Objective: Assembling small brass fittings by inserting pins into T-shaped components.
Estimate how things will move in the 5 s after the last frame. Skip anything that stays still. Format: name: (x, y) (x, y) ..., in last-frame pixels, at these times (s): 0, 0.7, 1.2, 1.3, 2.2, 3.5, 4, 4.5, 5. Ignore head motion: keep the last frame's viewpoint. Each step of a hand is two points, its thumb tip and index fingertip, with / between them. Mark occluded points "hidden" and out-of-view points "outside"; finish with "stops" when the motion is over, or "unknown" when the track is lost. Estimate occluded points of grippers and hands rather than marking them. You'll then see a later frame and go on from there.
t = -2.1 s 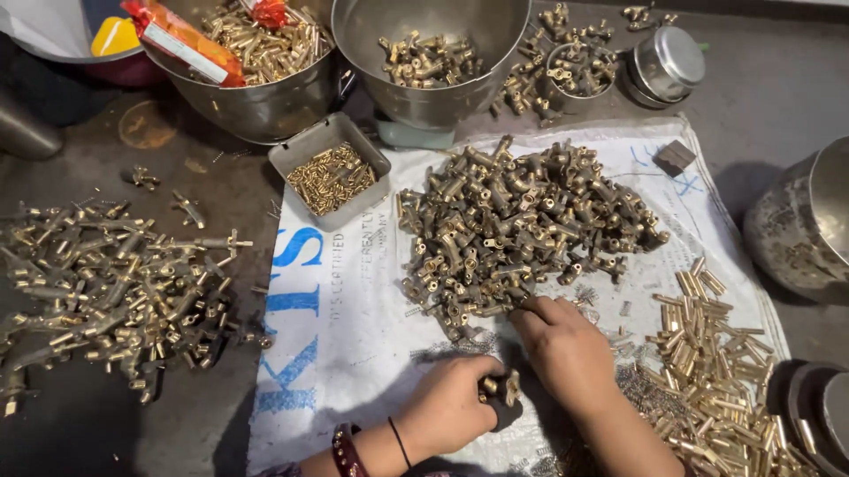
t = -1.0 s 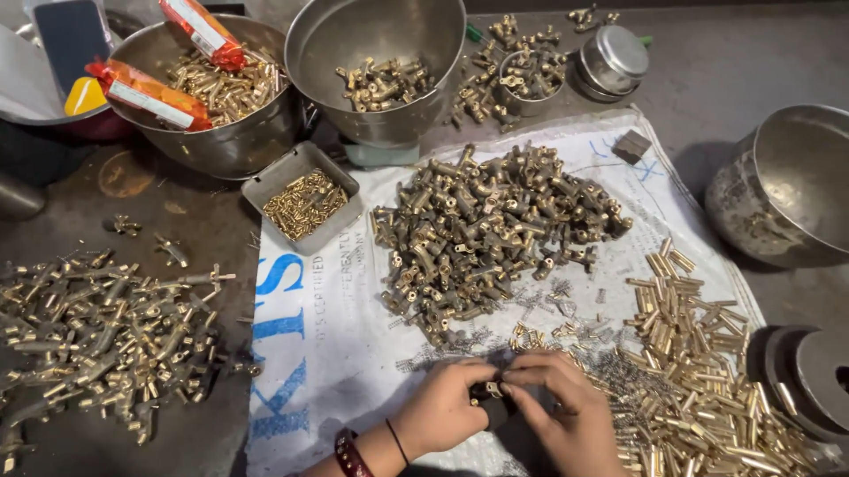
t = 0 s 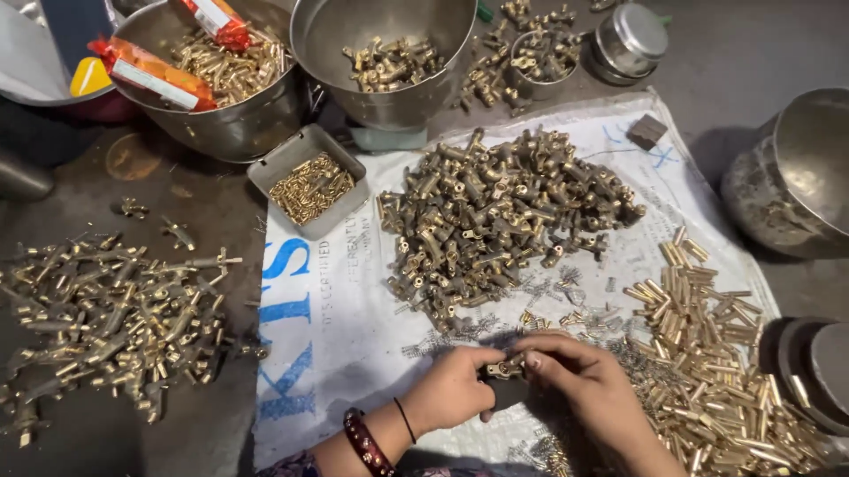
brass T-shaped fitting: (504, 368) (487, 394) (485, 384) (473, 382) (477, 380) (505, 356) (498, 370) (498, 364) (499, 355)
left hand: (502, 391)/(518, 374) (509, 362)/(518, 380) (502, 350)/(507, 381) (492, 335)/(501, 369) (489, 336)/(502, 361) (511, 378)/(522, 365) (523, 388)/(519, 378) (517, 383)/(526, 369) (515, 373)/(519, 372)
right hand: (535, 361)/(522, 352) (521, 381)/(516, 357) (533, 314)/(542, 307) (535, 319)/(541, 310) (503, 371)/(507, 354) (553, 262)/(553, 253) (529, 369)/(528, 358) (634, 294)/(643, 277) (581, 339)/(577, 325)

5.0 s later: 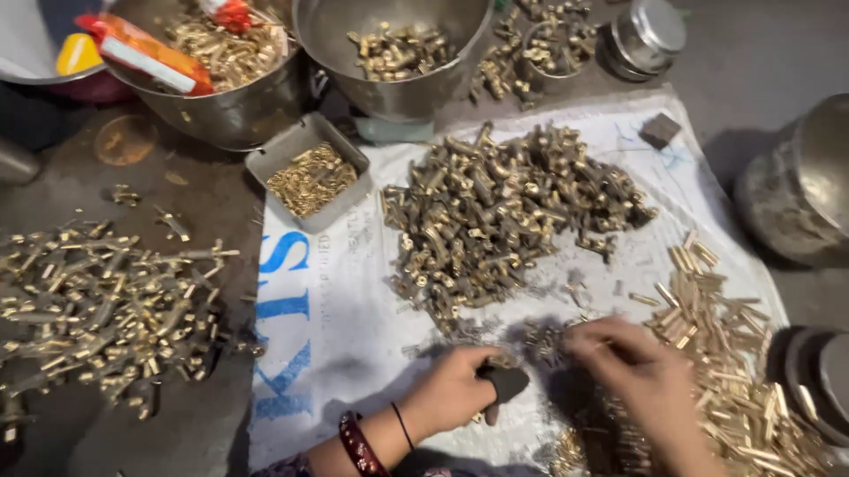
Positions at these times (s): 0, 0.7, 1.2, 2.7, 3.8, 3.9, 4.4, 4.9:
brass T-shaped fitting: (499, 362) (475, 417) (467, 380) hidden hidden hidden hidden hidden
brass T-shaped fitting: hidden hidden hidden hidden (443, 367) (495, 366) (510, 369) (512, 375)
left hand: (515, 382)/(519, 379) (508, 389)/(517, 395) (478, 327)/(490, 363) (204, 304)/(181, 273) (451, 385)/(447, 370) (500, 387)/(509, 366) (520, 390)/(521, 378) (524, 395)/(534, 383)
right hand: (584, 349)/(580, 334) (523, 395)/(520, 376) (529, 331)/(533, 318) (622, 264)/(634, 248) (591, 256)/(594, 247) (596, 264)/(605, 253) (525, 373)/(533, 366) (634, 308)/(640, 290)

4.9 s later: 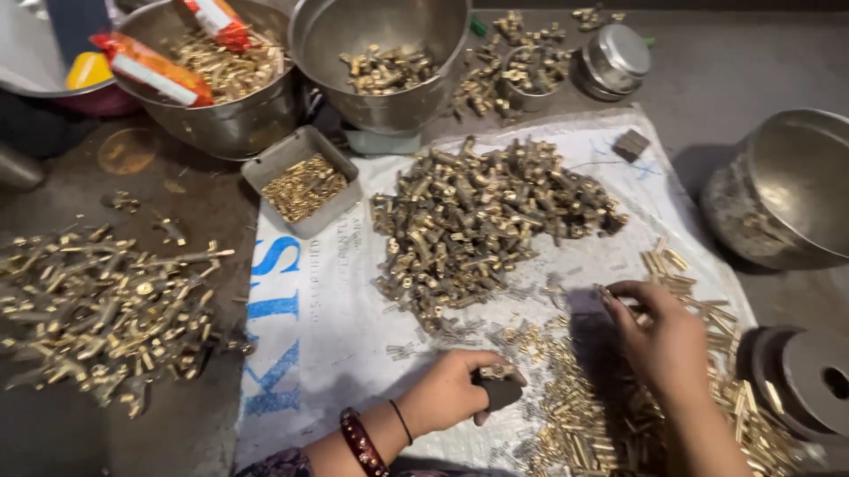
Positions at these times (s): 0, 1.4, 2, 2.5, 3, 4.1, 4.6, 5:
brass T-shaped fitting: (496, 372) (490, 384) (475, 375) (477, 379) (415, 327) hidden hidden hidden
brass T-shaped fitting: hidden hidden hidden hidden hidden (364, 323) (468, 363) (494, 369)
left hand: (508, 391)/(517, 380) (499, 361)/(504, 394) (475, 339)/(493, 373) (481, 340)/(495, 364) (404, 299)/(420, 310) (382, 323)/(399, 291) (496, 383)/(506, 357) (500, 391)/(518, 370)
right hand: (610, 306)/(615, 289) (530, 347)/(526, 331) (522, 354)/(524, 344) (497, 376)/(499, 359) (447, 393)/(451, 370) (636, 306)/(641, 289) (586, 264)/(593, 258) (528, 372)/(530, 359)

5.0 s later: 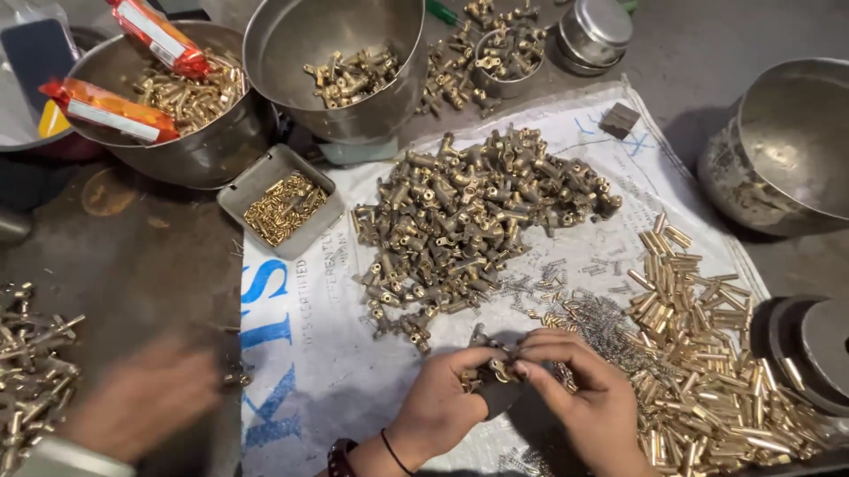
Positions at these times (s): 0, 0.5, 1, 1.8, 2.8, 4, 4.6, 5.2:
brass T-shaped fitting: (491, 371) (498, 392) (497, 377) (475, 414) (467, 393) hidden hidden hidden
brass T-shaped fitting: (483, 339) (483, 339) (483, 339) (483, 339) hidden (470, 387) (475, 388) (473, 372)
left hand: (498, 393)/(516, 370) (513, 411)/(515, 399) (507, 402)/(521, 395) (503, 394)/(510, 398) (469, 344)/(489, 361) (490, 410)/(503, 400) (489, 406)/(497, 395) (488, 385)/(500, 383)
right hand: (526, 371)/(527, 357) (609, 298)/(610, 279) (594, 324)/(590, 303) (513, 399)/(513, 358) (498, 383)/(498, 366) (479, 317)/(494, 299) (498, 393)/(499, 378) (643, 236)/(645, 222)

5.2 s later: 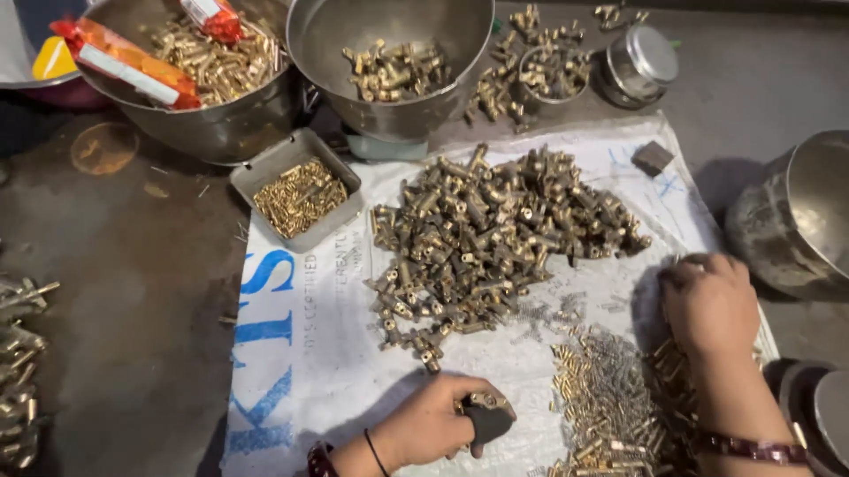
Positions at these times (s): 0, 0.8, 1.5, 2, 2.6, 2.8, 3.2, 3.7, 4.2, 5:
brass T-shaped fitting: (483, 400) (487, 409) (462, 434) (470, 419) (462, 423) (454, 434) hidden hidden hidden hidden
brass T-shaped fitting: hidden hidden hidden hidden hidden hidden hidden (357, 283) (489, 412) (497, 408)
left hand: (498, 417)/(509, 415) (502, 427)/(510, 420) (498, 391)/(503, 422) (496, 375)/(503, 416) (483, 368)/(491, 394) (470, 394)/(477, 410) (226, 355)/(215, 311) (342, 314)/(346, 294) (498, 443)/(510, 418) (502, 434)/(526, 419)
right hand: (663, 280)/(666, 266) (516, 403)/(519, 390) (598, 341)/(597, 321) (573, 315)/(587, 302) (497, 413)/(501, 398) (502, 426)/(508, 412) (549, 436)/(555, 421) (551, 436)/(553, 416) (533, 367)/(534, 345) (665, 301)/(678, 292)

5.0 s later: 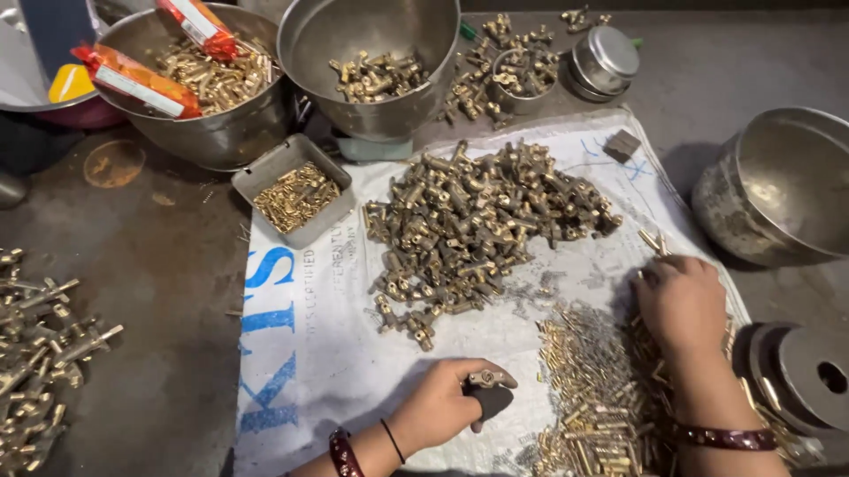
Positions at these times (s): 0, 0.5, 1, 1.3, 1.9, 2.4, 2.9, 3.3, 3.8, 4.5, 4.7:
brass T-shaped fitting: (488, 379) (484, 377) (492, 386) (480, 414) (470, 398) (465, 386) hidden hidden hidden hidden hidden
brass T-shaped fitting: hidden hidden hidden hidden hidden hidden hidden (483, 317) (474, 382) (478, 384) (482, 374)
left hand: (494, 403)/(515, 387) (493, 398)/(506, 384) (498, 410)/(502, 404) (490, 390)/(494, 405) (480, 363)/(486, 390) (462, 352)/(476, 366) (486, 370)/(494, 392) (492, 382)/(495, 354) (489, 400)/(494, 399) (493, 402)/(498, 400) (480, 400)/(506, 384)
right hand: (640, 274)/(652, 265) (537, 359)/(529, 342) (518, 371)/(512, 363) (503, 400)/(499, 381) (531, 329)/(541, 319) (485, 379)/(485, 362) (498, 333)/(502, 321) (497, 320)/(504, 308) (602, 270)/(608, 260) (498, 385)/(499, 380) (626, 253)/(634, 245)

